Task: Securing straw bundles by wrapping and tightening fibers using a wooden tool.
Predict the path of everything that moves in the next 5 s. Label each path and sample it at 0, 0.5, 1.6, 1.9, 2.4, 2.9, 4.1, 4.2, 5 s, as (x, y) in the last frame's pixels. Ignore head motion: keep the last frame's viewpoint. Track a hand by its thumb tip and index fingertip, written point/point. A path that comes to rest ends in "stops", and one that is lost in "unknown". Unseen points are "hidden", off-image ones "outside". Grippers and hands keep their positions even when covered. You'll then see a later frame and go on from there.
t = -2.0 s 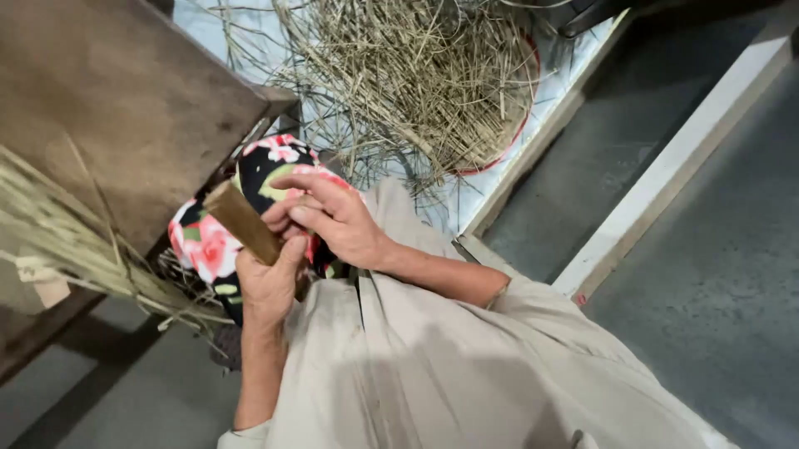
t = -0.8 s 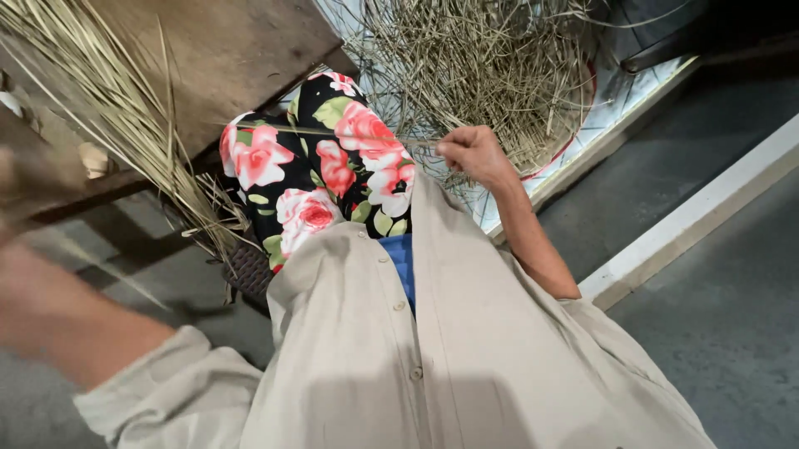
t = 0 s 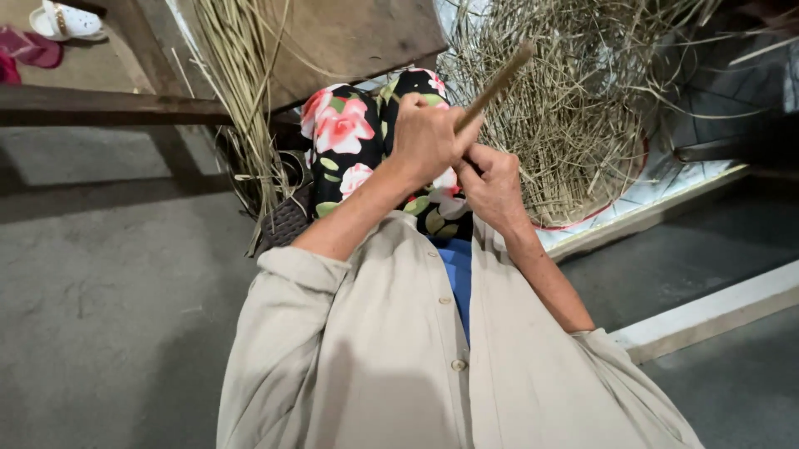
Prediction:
flat wooden stick tool: (472, 112) outside outside (475, 129) (342, 4) (410, 119) (243, 5) (302, 13) (461, 156)
thin dry straw strand: (375, 92) (433, 145) (408, 127) (366, 94) (416, 135) (373, 94) (451, 142) (433, 90) (480, 165)
left hand: (486, 124)/(460, 137) outside outside (482, 139)/(448, 161) outside (447, 132)/(440, 141) (319, 12)/(307, 20) (330, 32)/(334, 46) (498, 154)/(490, 147)
right hand: (457, 156)/(458, 174) (506, 213)/(499, 222) (474, 197)/(471, 209) (459, 174)/(459, 187) (478, 198)/(473, 209) (449, 143)/(443, 144) (478, 140)/(471, 146) (468, 144)/(465, 153) (484, 155)/(485, 168)

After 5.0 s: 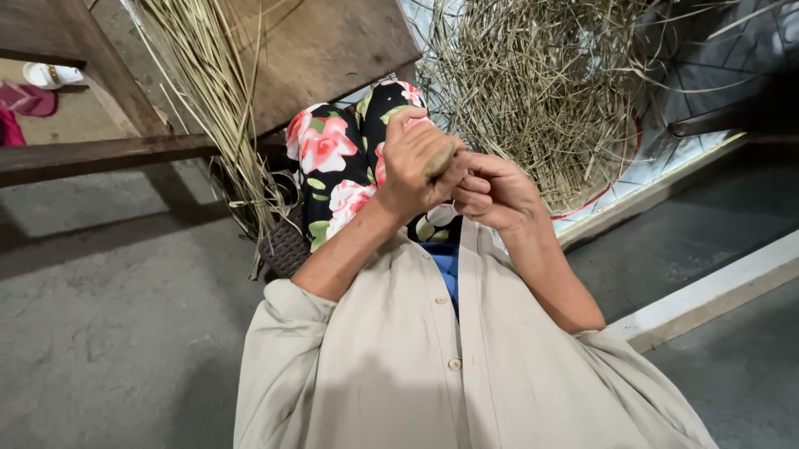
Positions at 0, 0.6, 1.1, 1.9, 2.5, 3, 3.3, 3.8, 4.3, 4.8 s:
flat wooden stick tool: (437, 162) (287, 15) (503, 141) (436, 93) (347, 57) (455, 115) (448, 110) (309, 33) (445, 169) (315, 63)
thin dry straw strand: (459, 168) (444, 162) (393, 159) (446, 137) (447, 154) (368, 124) (361, 119) (435, 155) (464, 182) (412, 167)
left hand: (472, 157)/(465, 150) outside/(303, 29) (511, 149)/(482, 173) (449, 104)/(427, 128) (362, 65)/(344, 99) (457, 121)/(440, 139) (451, 117)/(431, 132) (323, 26)/(297, 59) (458, 166)/(469, 153) (324, 44)/(323, 57)
right hand: (465, 157)/(466, 170) (506, 218)/(524, 237) (483, 190)/(504, 210) (485, 138)/(469, 130) (525, 185)/(525, 198) (437, 156)/(438, 168) (435, 166)/(440, 177) (522, 214)/(520, 225) (469, 158)/(469, 172) (462, 200)/(465, 211)

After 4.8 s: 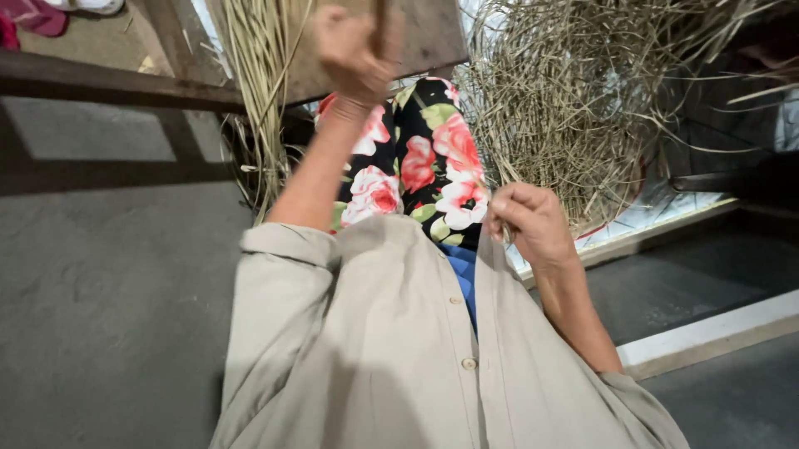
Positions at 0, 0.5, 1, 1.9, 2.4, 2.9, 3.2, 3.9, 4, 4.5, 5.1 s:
flat wooden stick tool: (378, 37) (380, 29) (438, 117) (465, 177) (255, 18) (450, 113) (479, 129) (350, 82) (331, 77) (397, 125) (443, 219)
thin dry straw strand: (452, 162) (435, 152) (458, 179) (484, 201) (501, 166) (505, 124) (508, 127) (566, 135) (574, 138) (506, 138) (572, 216)
left hand: (394, 20)/(386, 33) (406, 45)/(368, 22) (454, 120)/(445, 124) (459, 162)/(464, 144) (275, 9)/(284, 43) (469, 118)/(476, 101) (503, 148)/(507, 139) (354, 90)/(352, 96) (335, 83)/(328, 88) (387, 148)/(405, 129) (432, 216)/(446, 221)
right hand: (492, 205)/(493, 215) (483, 216)/(487, 231) (478, 207)/(480, 218) (480, 184)/(482, 196) (602, 226)/(602, 243) (547, 141)/(555, 137) (510, 136)/(510, 131) (770, 172)/(753, 175) (794, 180)/(786, 182) (607, 156)/(602, 129) (640, 209)/(637, 199)

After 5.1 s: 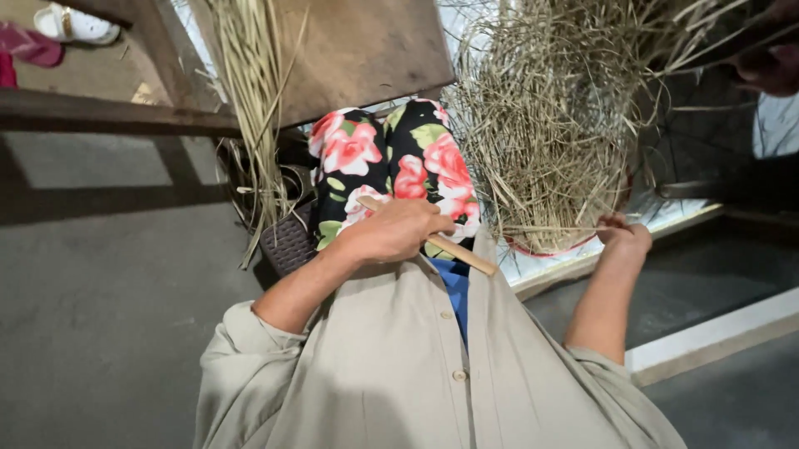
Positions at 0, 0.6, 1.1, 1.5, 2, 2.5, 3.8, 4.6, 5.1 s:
flat wooden stick tool: (434, 238) (277, 209) (248, 261) (329, 162) (398, 130) (400, 130) (404, 135) (398, 133) (400, 130)
left hand: (423, 235)/(437, 239) (275, 216)/(274, 213) (256, 268)/(255, 245) (358, 178)/(370, 180) (417, 148)/(431, 161) (422, 142)/(435, 161) (427, 154)/(430, 152) (423, 152)/(428, 164) (424, 151)/(427, 163)
right hand: (626, 220)/(623, 210) (480, 163)/(480, 142) (512, 196)/(517, 191) (500, 198)/(496, 196) (464, 162)/(462, 158) (444, 137)/(446, 129) (539, 123)/(523, 123) (467, 170)/(463, 163) (477, 147)/(476, 138)

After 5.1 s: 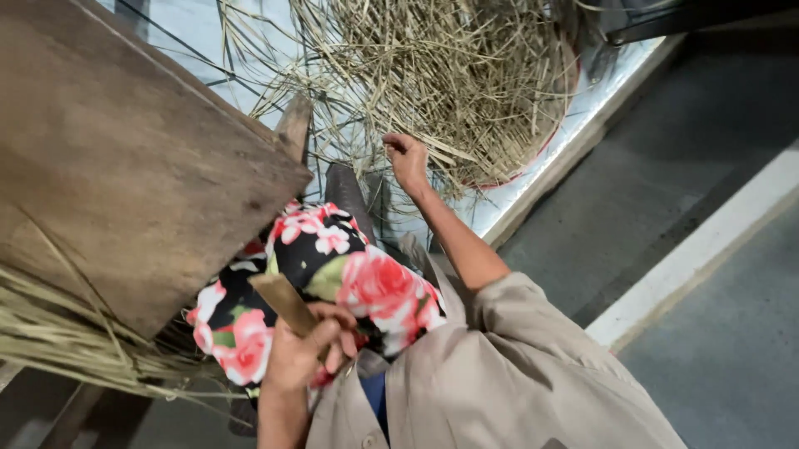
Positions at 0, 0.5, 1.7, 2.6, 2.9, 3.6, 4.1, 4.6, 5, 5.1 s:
flat wooden stick tool: (295, 312) (263, 372) outside (159, 266) (190, 426) (84, 354) (406, 378) (176, 324) (351, 339) (357, 348)
thin dry straw strand: (385, 147) (322, 346) (324, 321) (346, 381) (356, 416) (356, 427) (316, 387) (360, 418) (363, 385) (374, 382)
left hand: (339, 322)/(352, 322) (320, 346)/(287, 327) outside (179, 267)/(181, 282) (238, 432)/(221, 401) (110, 336)/(95, 346) (402, 403)/(382, 391) (210, 324)/(214, 330) (360, 350)/(343, 348) (367, 356)/(352, 352)
right hand: (390, 148)/(383, 140) (328, 339)/(320, 332) (392, 330)/(393, 329) outside (449, 403)/(452, 407) outside/(452, 446) (424, 396)/(425, 407) outside (370, 407)/(375, 397) (369, 389)/(393, 399)

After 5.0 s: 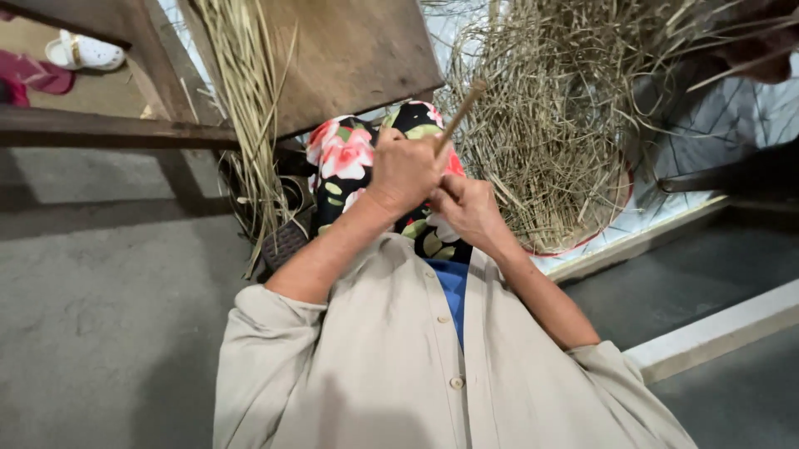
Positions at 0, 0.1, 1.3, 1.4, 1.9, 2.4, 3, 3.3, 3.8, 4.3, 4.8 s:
flat wooden stick tool: (446, 135) (448, 140) (388, 130) (363, 100) (468, 172) (304, 66) (393, 148) (259, 43) (411, 147) (381, 119) (297, 60)
thin dry straw strand: (431, 178) (439, 181) (430, 181) (415, 170) (454, 202) (473, 157) (447, 174) (419, 156) (435, 155) (446, 155) (435, 143)
left hand: (449, 141)/(431, 150) (453, 144)/(437, 152) (407, 128)/(400, 133) (365, 88)/(358, 105) (473, 187)/(454, 191) (327, 66)/(324, 88) (447, 161)/(432, 176) (337, 17)/(329, 43) (450, 160)/(440, 165) (445, 128)/(426, 141) (342, 47)/(325, 59)
right hand: (430, 189)/(433, 195) (431, 186)/(442, 205) (448, 207)/(448, 218) (452, 218)/(451, 228) (446, 206)/(443, 219) (497, 209)/(489, 220) (459, 179)/(450, 184) (491, 183)/(481, 189) (445, 176)/(439, 180) (464, 169)/(457, 173) (474, 187)/(470, 193)

